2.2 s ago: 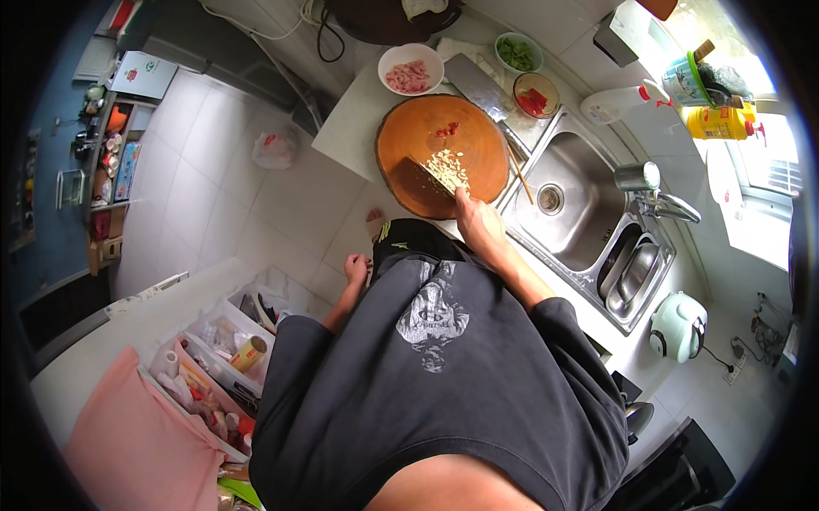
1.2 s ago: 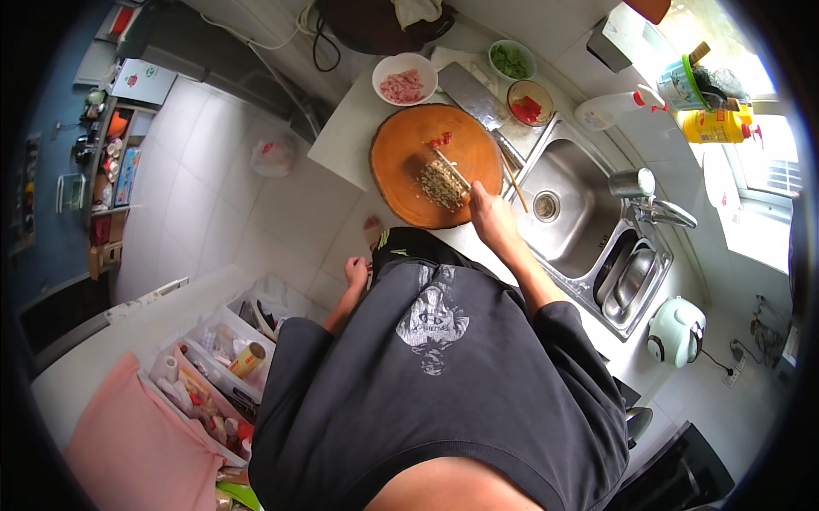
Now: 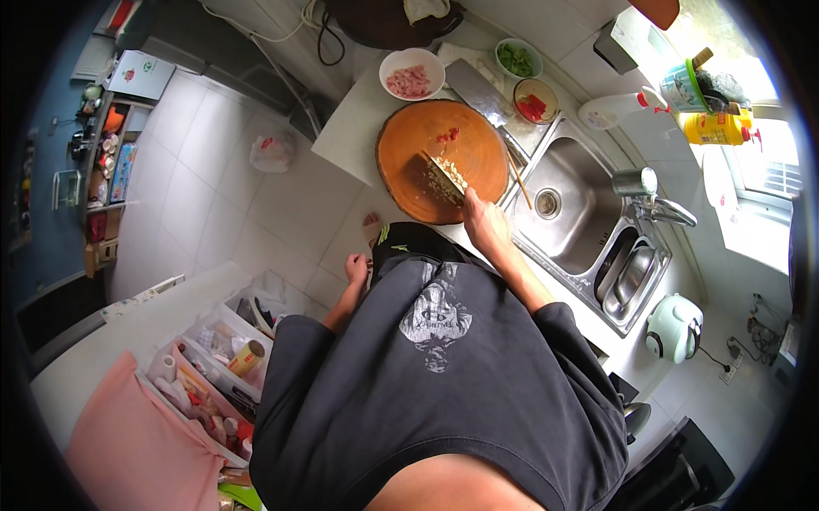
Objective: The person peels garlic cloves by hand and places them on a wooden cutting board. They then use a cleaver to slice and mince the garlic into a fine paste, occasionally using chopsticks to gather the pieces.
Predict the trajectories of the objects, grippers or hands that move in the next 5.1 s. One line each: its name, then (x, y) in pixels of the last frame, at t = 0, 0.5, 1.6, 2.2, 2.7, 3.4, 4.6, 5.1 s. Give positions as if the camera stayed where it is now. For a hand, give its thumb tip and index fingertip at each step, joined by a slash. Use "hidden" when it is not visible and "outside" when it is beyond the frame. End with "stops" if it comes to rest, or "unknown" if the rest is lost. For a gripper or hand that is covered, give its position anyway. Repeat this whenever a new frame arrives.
small steel cleaver: (442, 174) (435, 180) (441, 173) (472, 162) (457, 176) (446, 199) (416, 212) (412, 197)
wooden chopsticks: (520, 180) (520, 180) (520, 180) (520, 180) (520, 180) (433, 226) (474, 195) (410, 237)
left hand: (362, 252)/(363, 254) (361, 254)/(362, 255) (362, 254)/(363, 255) (468, 239)/(471, 238) (461, 231)/(464, 234) (440, 242)/(447, 242) (403, 263)/(412, 256) (381, 234)/(377, 212)
right hand: (466, 207)/(470, 202) (463, 210)/(463, 204) (468, 205)/(471, 200) (479, 190)/(475, 190) (523, 188)/(532, 182) (475, 251)/(479, 249) (495, 223)/(499, 227) (445, 261)/(447, 255)

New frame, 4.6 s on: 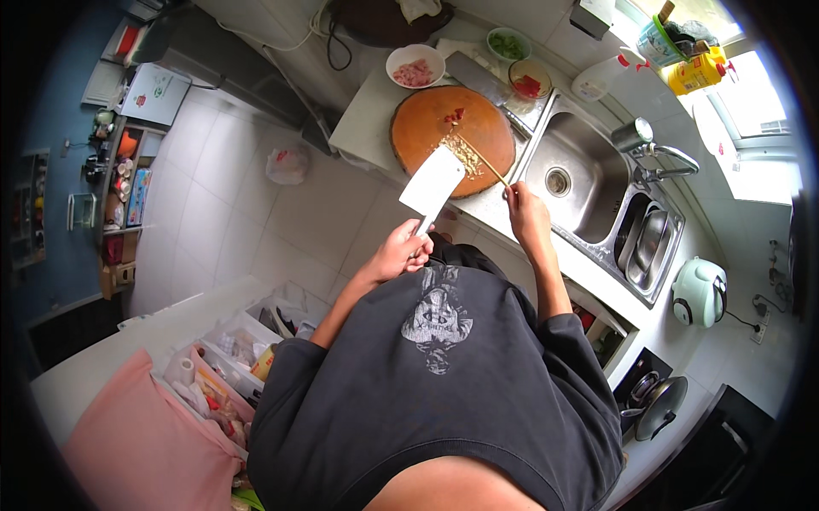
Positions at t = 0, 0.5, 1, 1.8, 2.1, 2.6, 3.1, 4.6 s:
small steel cleaver: (433, 185) (427, 174) (422, 162) (416, 175) (413, 172) (400, 151) (415, 147) (460, 157)
wooden chopsticks: (485, 162) (430, 201) (430, 193) (475, 182) (481, 181) (535, 161) (527, 146) (527, 146)
left hand: (424, 234)/(432, 229) (401, 211)/(395, 189) (401, 207)/(392, 185) (396, 219)/(387, 193) (391, 215)/(382, 192) (388, 194)/(378, 179) (405, 193)/(398, 174) (360, 321)/(357, 322)
right hand: (509, 189)/(513, 195) (465, 228)/(467, 222) (464, 227)/(466, 222) (479, 206)/(481, 205) (490, 204)/(492, 202) (547, 192)/(548, 193) (496, 158)/(499, 146) (486, 187)/(486, 172)

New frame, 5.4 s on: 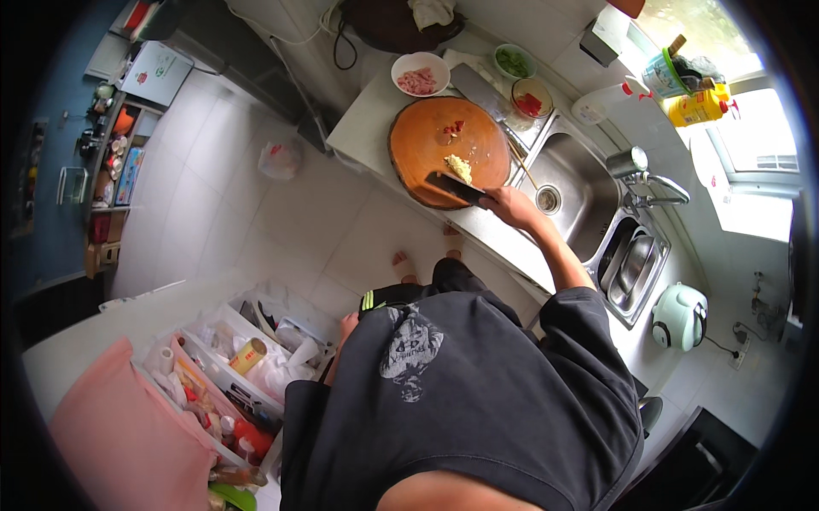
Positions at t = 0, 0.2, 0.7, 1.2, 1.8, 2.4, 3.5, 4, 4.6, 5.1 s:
small steel cleaver: (457, 189) (462, 184) (474, 152) (488, 166) (459, 162) (465, 163) (456, 171) (439, 193) (460, 187) (462, 171)
pile of minced garlic: (458, 167) (458, 167) (458, 167) (458, 167) (455, 171) hidden (458, 168) (461, 150) (461, 150) (454, 150)
left hand: (368, 315)/(364, 311) (382, 313)/(378, 308) (377, 311)/(375, 309) (323, 233)/(327, 236) (322, 225)/(326, 230) (315, 226)/(319, 230) (348, 268)/(353, 270) (359, 280)/(364, 282) (374, 286)/(380, 288) (382, 282)/(387, 284)
right hand: (485, 199)/(488, 198) (491, 184)/(493, 180) (509, 160)/(500, 155) (499, 199)/(501, 182) (443, 192)/(449, 185) (458, 193)/(457, 187) (493, 182)/(482, 170) (472, 212)/(466, 203) (501, 182)/(491, 177) (490, 146)/(478, 146)

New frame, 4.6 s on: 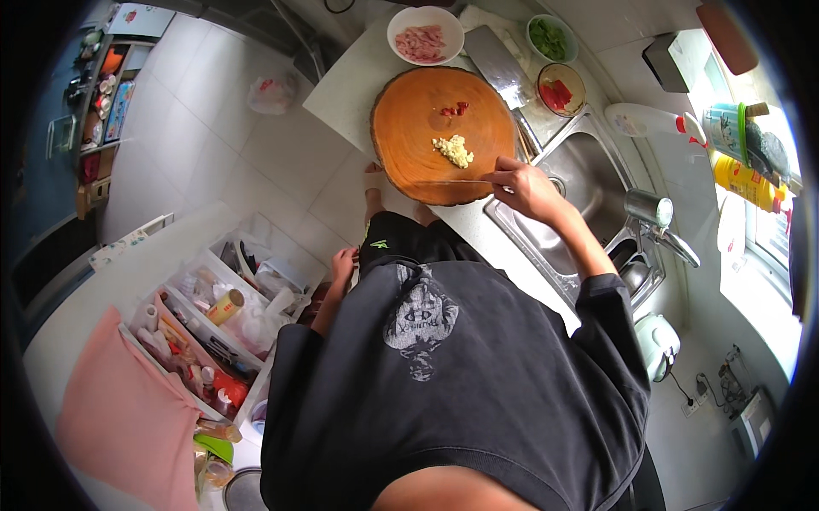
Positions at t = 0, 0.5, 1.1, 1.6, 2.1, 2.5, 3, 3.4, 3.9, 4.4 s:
small steel cleaver: (450, 183) (457, 165) (477, 116) (471, 115) (480, 137) (467, 147) (439, 160) (429, 128) (434, 157) (410, 140)
left hand: (351, 246)/(357, 248) (360, 243)/(366, 244) (308, 180)/(316, 182) (288, 201)/(292, 205) (296, 184)/(298, 186) (298, 182)/(300, 186) (290, 179)/(293, 183) (293, 176)/(296, 179) (288, 172)/(291, 176) (298, 195)/(302, 199)
right hand: (499, 187)/(489, 178) (497, 142)/(482, 139) (512, 124)/(506, 117) (513, 127)/(505, 117) (509, 177)/(507, 164) (468, 192)/(475, 174) (411, 182)/(428, 171) (401, 156)/(419, 143) (401, 182)/(420, 171) (387, 174)/(400, 160)

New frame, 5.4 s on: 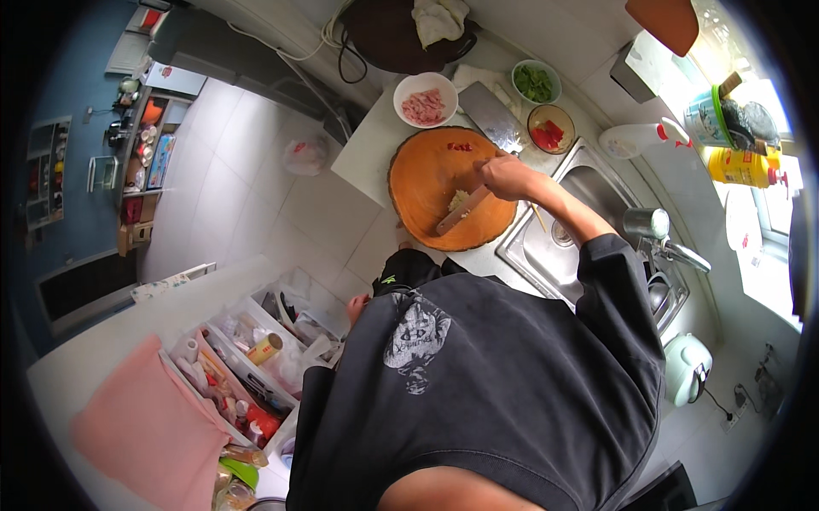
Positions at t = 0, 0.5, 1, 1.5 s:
small steel cleaver: (463, 210) (459, 194) (474, 199) (486, 205)
left hand: (363, 292)/(366, 292) (344, 255)/(350, 256) (386, 262)/(389, 261) (375, 274)/(376, 274)
right hand: (492, 185)/(478, 188) (500, 192)/(488, 187) (491, 243)/(490, 225) (484, 239)/(491, 227)

